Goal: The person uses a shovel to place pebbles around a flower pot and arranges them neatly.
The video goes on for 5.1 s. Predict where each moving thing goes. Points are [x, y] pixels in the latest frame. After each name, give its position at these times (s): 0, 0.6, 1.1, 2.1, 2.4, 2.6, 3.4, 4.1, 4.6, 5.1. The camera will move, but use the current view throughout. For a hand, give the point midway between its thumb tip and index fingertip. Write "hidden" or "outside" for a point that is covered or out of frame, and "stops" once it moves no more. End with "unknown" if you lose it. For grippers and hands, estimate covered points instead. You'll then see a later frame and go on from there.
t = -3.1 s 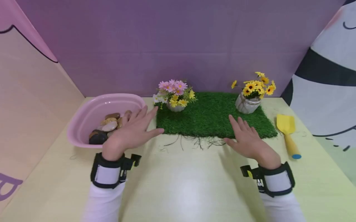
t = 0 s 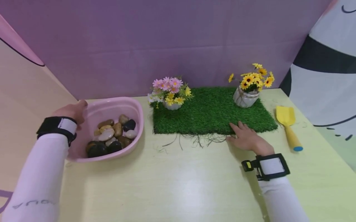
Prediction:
pink plastic basin of pebbles: hidden [107, 134] [113, 143] [134, 157] [143, 162] [151, 165] [167, 171] [184, 168] stops

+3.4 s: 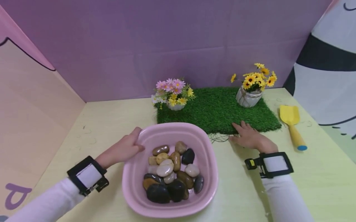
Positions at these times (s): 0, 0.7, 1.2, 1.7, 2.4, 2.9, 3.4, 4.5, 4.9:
pink plastic basin of pebbles: [171, 170] [186, 166] stops
yellow toy shovel: [291, 124] [291, 124] [291, 124] [291, 124] [291, 124] [291, 124] [291, 124] [288, 118] [287, 117]
left hand: [147, 141] [157, 140] [158, 132] [161, 130] [160, 130] [160, 131] [160, 131] [160, 131] [160, 135]

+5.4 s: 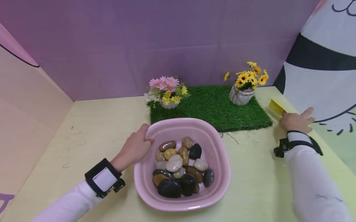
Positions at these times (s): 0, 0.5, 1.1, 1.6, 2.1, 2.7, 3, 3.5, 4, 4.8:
yellow toy shovel: [281, 111] [286, 100] [293, 85] [306, 77] [303, 70] [223, 87] [200, 102] [193, 115] [198, 125] [191, 129]

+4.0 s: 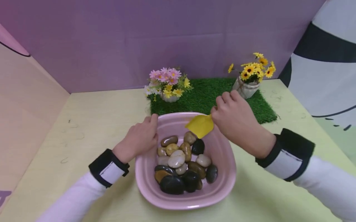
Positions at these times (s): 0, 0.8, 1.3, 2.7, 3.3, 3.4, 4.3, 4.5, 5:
yellow toy shovel: [205, 123] [195, 126] [195, 129] [198, 138] [194, 143] [194, 143] [195, 161] [196, 161] [193, 164]
oblong tan-brown pebble: [186, 152] [186, 152] [186, 152] [186, 152] [183, 156] [183, 156] [183, 180] [183, 181] [177, 184]
round gray-brown pebble: [190, 138] [190, 138] [190, 138] [190, 138] [193, 150] [194, 150] [195, 172] [195, 173] [190, 177]
right hand: [221, 111] [208, 114] [208, 118] [210, 126] [206, 131] [206, 131] [205, 148] [206, 149] [204, 154]

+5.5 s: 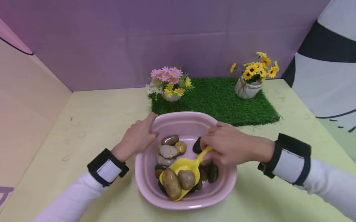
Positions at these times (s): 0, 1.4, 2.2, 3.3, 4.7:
yellow toy shovel: [190, 166] [186, 167] [196, 144] [238, 100] [273, 103]
oblong tan-brown pebble: [171, 184] [165, 182] [174, 151] [217, 95] [257, 95]
round gray-brown pebble: [186, 179] [180, 179] [190, 152] [230, 100] [265, 101]
right hand: [205, 157] [200, 163] [212, 142] [254, 103] [287, 107]

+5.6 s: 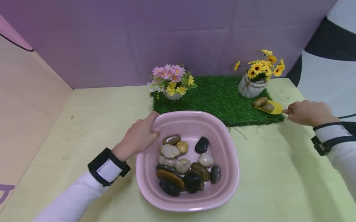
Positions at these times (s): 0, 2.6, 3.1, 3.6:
yellow toy shovel: [277, 109] hidden hidden [270, 86]

